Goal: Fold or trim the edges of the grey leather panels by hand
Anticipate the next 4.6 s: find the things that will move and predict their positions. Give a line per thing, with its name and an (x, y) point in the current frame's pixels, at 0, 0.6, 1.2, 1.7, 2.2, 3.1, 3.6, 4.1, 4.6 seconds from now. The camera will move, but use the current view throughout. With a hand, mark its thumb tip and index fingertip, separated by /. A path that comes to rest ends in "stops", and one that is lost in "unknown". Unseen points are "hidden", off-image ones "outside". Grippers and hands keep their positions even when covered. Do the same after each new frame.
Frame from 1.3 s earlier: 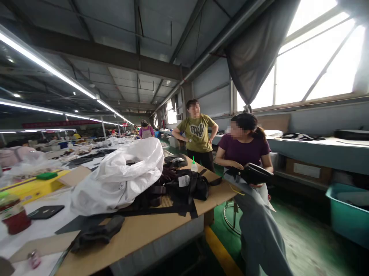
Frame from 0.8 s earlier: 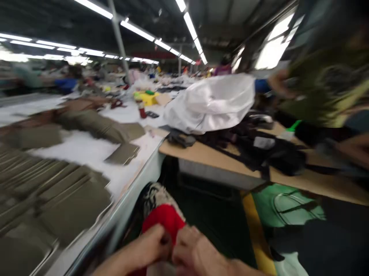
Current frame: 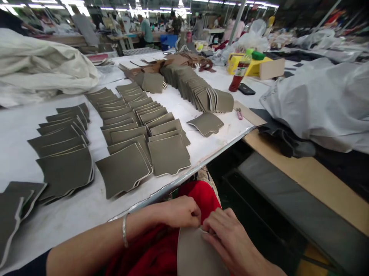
grey leather panel: (197, 254) (207, 262) (211, 263) (212, 264) (211, 265) (214, 264) (219, 263) (219, 261) (224, 259)
left hand: (194, 224)/(193, 229) (208, 226)/(203, 238) (202, 242)/(201, 249) (201, 240)/(204, 254) (200, 242)/(207, 257) (215, 245)/(209, 250) (218, 243)/(218, 254) (212, 238)/(212, 247) (225, 239)/(219, 250)
right hand: (204, 232)/(207, 239) (215, 248)/(220, 261) (221, 240)/(221, 251) (221, 238)/(219, 247) (219, 241)/(214, 248) (218, 241)/(218, 251) (219, 243)/(223, 248) (229, 244)/(236, 253) (237, 240)/(236, 248)

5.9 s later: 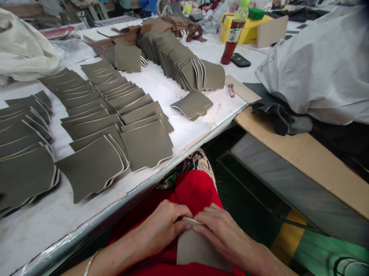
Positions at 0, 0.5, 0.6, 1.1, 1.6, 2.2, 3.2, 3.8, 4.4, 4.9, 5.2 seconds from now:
grey leather panel: (198, 245) (196, 246) (196, 245) (197, 242) (202, 239) (194, 231) (202, 234) (193, 231) stops
left hand: (190, 226)/(193, 230) (193, 222)/(186, 234) (193, 221)/(187, 232) (192, 217)/(183, 230) (193, 217)/(190, 225) (195, 206)/(197, 213) (200, 210)/(200, 216) (192, 202)/(190, 209) (192, 200)/(194, 202) (192, 200)/(186, 210) (189, 200)/(188, 205)
right hand: (194, 226)/(196, 234) (191, 222)/(199, 236) (193, 221)/(201, 235) (201, 222)/(208, 235) (218, 224)/(226, 233) (201, 209)/(204, 224) (205, 208)/(212, 220) (193, 204)/(196, 214) (195, 201)/(195, 208) (194, 199)/(193, 209) (194, 203)/(193, 207)

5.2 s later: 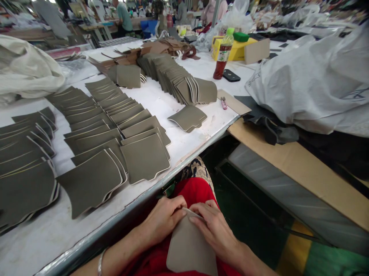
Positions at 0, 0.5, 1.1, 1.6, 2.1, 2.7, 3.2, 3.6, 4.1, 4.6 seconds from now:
grey leather panel: (190, 245) (191, 246) (194, 242) (195, 245) (195, 244) (208, 225) (221, 229) (218, 228) (217, 223) (218, 230)
left hand: (185, 212)/(185, 217) (190, 212)/(184, 224) (185, 206)/(183, 214) (196, 215)/(195, 224) (195, 214)/(195, 223) (205, 206)/(206, 209) (231, 206)/(227, 208) (235, 205)/(232, 208) (229, 195)/(231, 200) (241, 213)/(238, 203)
right hand: (191, 214)/(190, 219) (190, 213)/(190, 223) (206, 219)/(205, 222) (211, 221)/(213, 231) (215, 224)/(222, 235) (231, 222)/(225, 216) (245, 221)/(230, 222) (236, 216)/(222, 217) (237, 213)/(230, 225) (241, 208)/(230, 225)

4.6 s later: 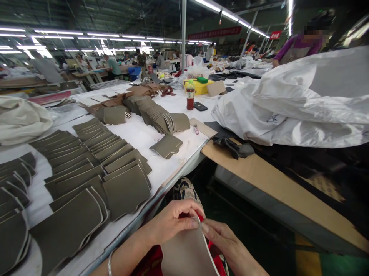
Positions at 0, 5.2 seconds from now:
grey leather panel: (127, 191) (118, 186)
right hand: (200, 222)/(199, 243) (126, 163)/(130, 160)

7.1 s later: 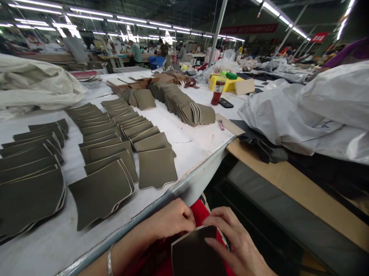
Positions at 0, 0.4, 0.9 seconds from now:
grey leather panel: (196, 255) (193, 257) (190, 260)
right hand: (208, 234)/(202, 228) (199, 232)/(196, 231) (196, 231)/(195, 233)

